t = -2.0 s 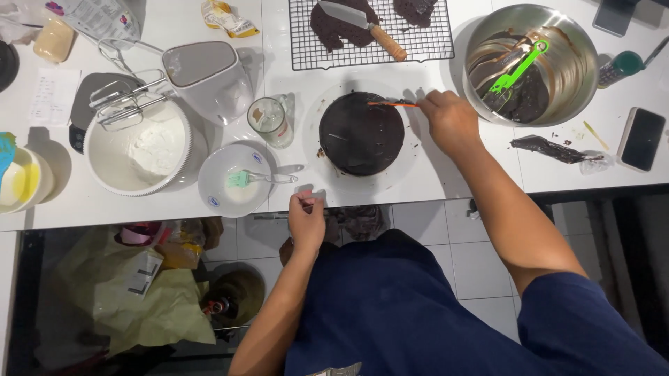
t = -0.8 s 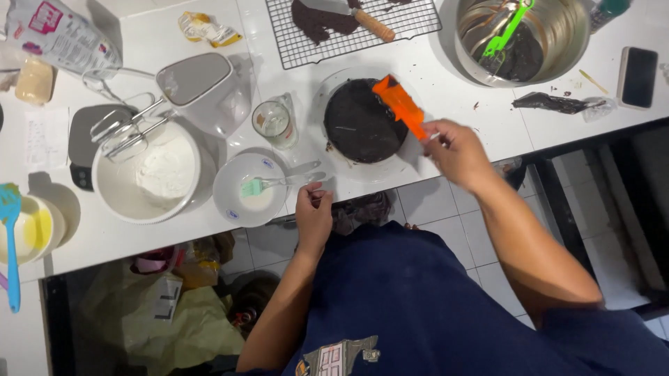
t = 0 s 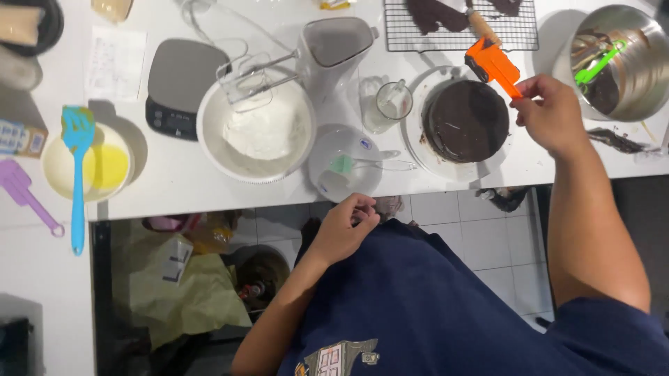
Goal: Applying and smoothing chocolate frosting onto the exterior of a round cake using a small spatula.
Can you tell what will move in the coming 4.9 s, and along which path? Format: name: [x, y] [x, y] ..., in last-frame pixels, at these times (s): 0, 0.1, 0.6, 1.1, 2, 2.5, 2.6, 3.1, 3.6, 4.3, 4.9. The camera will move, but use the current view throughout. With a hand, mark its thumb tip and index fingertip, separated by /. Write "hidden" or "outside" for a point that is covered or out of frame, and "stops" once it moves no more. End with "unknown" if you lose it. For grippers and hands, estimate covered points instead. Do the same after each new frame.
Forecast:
small orange spatula: [502, 73] [529, 92] [543, 140] [512, 123] [505, 164] [522, 88] [481, 67] [441, 82] [440, 86] [448, 81] [518, 88]
left hand: [378, 215]/[377, 207] [381, 212]/[380, 205] [452, 210]/[448, 207] [465, 202]/[458, 199] [441, 200]/[434, 199] [427, 181]/[425, 174] [431, 170]/[422, 158] [455, 154]/[424, 147] [456, 151]/[429, 145] [444, 143]/[425, 140] [432, 131]/[425, 126]
right hand: [518, 103]/[518, 98] [527, 126]/[534, 121] [537, 171]/[538, 164] [517, 150]/[517, 139] [506, 196]/[505, 189] [568, 98]/[547, 81] [539, 70]/[507, 65] [471, 57]/[443, 76] [478, 54]/[445, 79] [488, 55]/[461, 69] [550, 101]/[536, 103]

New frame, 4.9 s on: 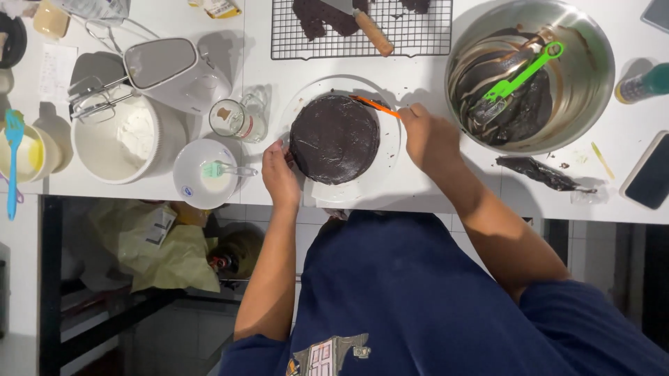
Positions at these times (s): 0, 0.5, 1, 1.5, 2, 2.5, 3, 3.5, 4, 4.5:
small orange spatula: [380, 108] [385, 156] [341, 207] [358, 226] [346, 219] [357, 213] [363, 207] [368, 206] [378, 211] [384, 181]
left hand: [274, 148]/[283, 142] [277, 147]/[285, 142] [280, 159]/[287, 154] [271, 171]/[287, 162] [278, 157]/[301, 158] [277, 156]/[302, 175] [277, 153]/[296, 174] [280, 152]/[303, 171] [277, 156]/[307, 172] [276, 151]/[293, 148]
right hand: [417, 124]/[406, 125] [398, 183]/[392, 169] [322, 230]/[338, 212] [344, 251]/[355, 239] [337, 243]/[344, 230] [354, 237]/[356, 221] [361, 231]/[363, 216] [365, 229]/[368, 213] [378, 237]/[381, 223] [375, 211]/[382, 198]

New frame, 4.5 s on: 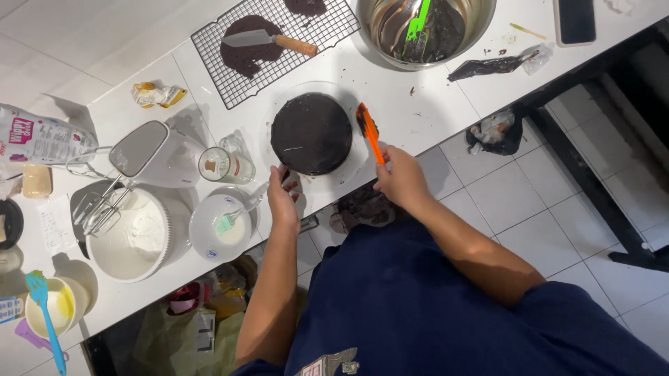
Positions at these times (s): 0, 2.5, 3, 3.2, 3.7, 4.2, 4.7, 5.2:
small orange spatula: [372, 138] [258, 128] [296, 178] [265, 153] [262, 138] [279, 174] [312, 180] [350, 154]
right hand: [379, 166]/[379, 155] [246, 115]/[276, 132] [284, 171]/[307, 172] [272, 151]/[277, 152] [255, 134]/[272, 139] [282, 180]/[294, 175] [319, 184]/[325, 180] [360, 149]/[368, 154]

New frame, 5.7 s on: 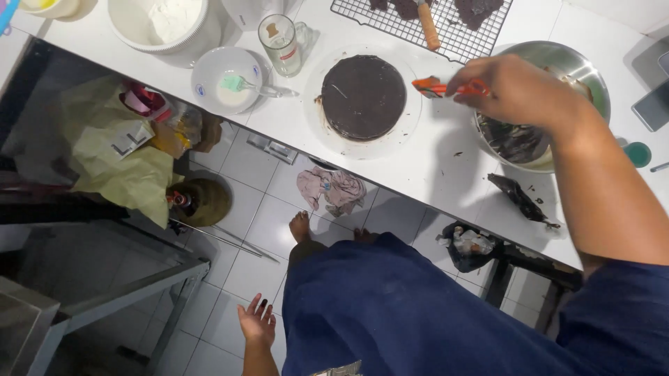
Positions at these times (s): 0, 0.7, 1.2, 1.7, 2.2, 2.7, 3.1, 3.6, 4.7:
small orange spatula: [444, 89] [425, 58] [424, 131] [436, 123] [414, 111] [392, 136] [359, 161] [392, 181] [310, 160]
left hand: [237, 307]/[261, 295] [223, 329]/[250, 309] [222, 318]/[251, 307] [206, 231]/[233, 231] [168, 167]/[191, 180] [170, 153]/[189, 171] [177, 148]/[194, 167] [184, 157]/[205, 173] [185, 157]/[205, 173]
right hand: [457, 97]/[448, 98] [436, 50]/[425, 54] [433, 142]/[428, 134] [441, 146]/[445, 137] [418, 127]/[425, 125] [377, 155]/[384, 152] [341, 173]/[350, 171] [378, 202]/[386, 197] [293, 178]/[306, 173]

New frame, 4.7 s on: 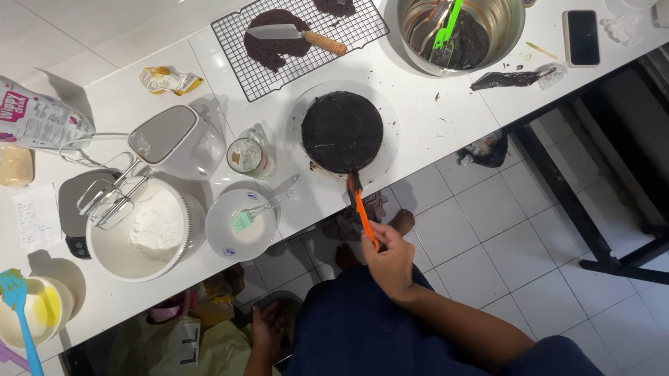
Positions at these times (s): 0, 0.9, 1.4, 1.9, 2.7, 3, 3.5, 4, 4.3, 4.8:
small orange spatula: [362, 210] [318, 63] [285, 109] [291, 162] [358, 181] [404, 54] [338, 21] [342, 34] stops
piping bag of chocolate frosting: [512, 78] [512, 78] [512, 78] [512, 78] [512, 78] [512, 78] [512, 78] [505, 83] [504, 97] [545, 144]
left hand: [252, 307]/[276, 301] [287, 332]/[308, 317] [284, 358]/[303, 340] [276, 351]/[295, 333] [270, 346]/[289, 330] [277, 341]/[296, 325] [310, 325]/[329, 310] [303, 293]/[315, 290] [298, 283]/[317, 270] [341, 306]/[360, 294]
right hand: [366, 234]/[369, 221] [319, 43]/[326, 34] [280, 100]/[281, 93] [294, 163]/[290, 155] [380, 185]/[364, 190] [433, 51]/[433, 51] [356, 39]/[354, 29] [519, 92]/[520, 60] [520, 100]/[528, 100] [548, 175]/[531, 145]

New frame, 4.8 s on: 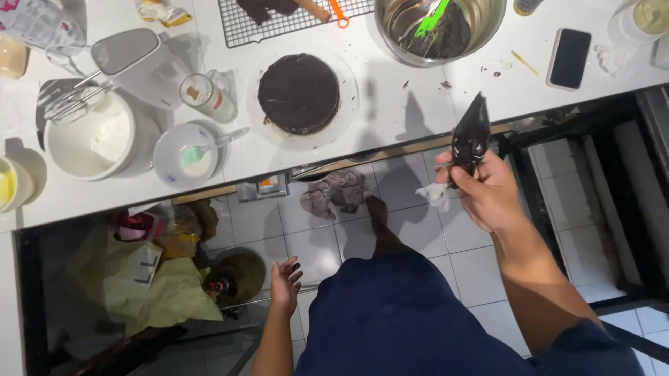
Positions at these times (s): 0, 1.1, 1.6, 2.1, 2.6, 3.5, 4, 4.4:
piping bag of chocolate frosting: [468, 144] [368, 77] [374, 101] [370, 121] [334, 161] [345, 144] [348, 140] [349, 135]
round chocolate cake on a white plate: [299, 94] [299, 94] [307, 104] [295, 107] [307, 109] [304, 110] [292, 111] [294, 116]
left hand: [273, 263]/[296, 258] [264, 137]/[264, 144] [267, 137]/[268, 141] [282, 158]/[264, 133] [296, 158]/[276, 136] [290, 161]/[277, 140] [271, 156]/[253, 130] [265, 159]/[253, 135]
right hand: [455, 170]/[454, 141] [356, 85]/[359, 81] [365, 113]/[369, 110] [351, 127]/[360, 127] [333, 172]/[339, 162] [341, 150]/[352, 149] [345, 143]/[353, 147] [348, 141]/[358, 144]

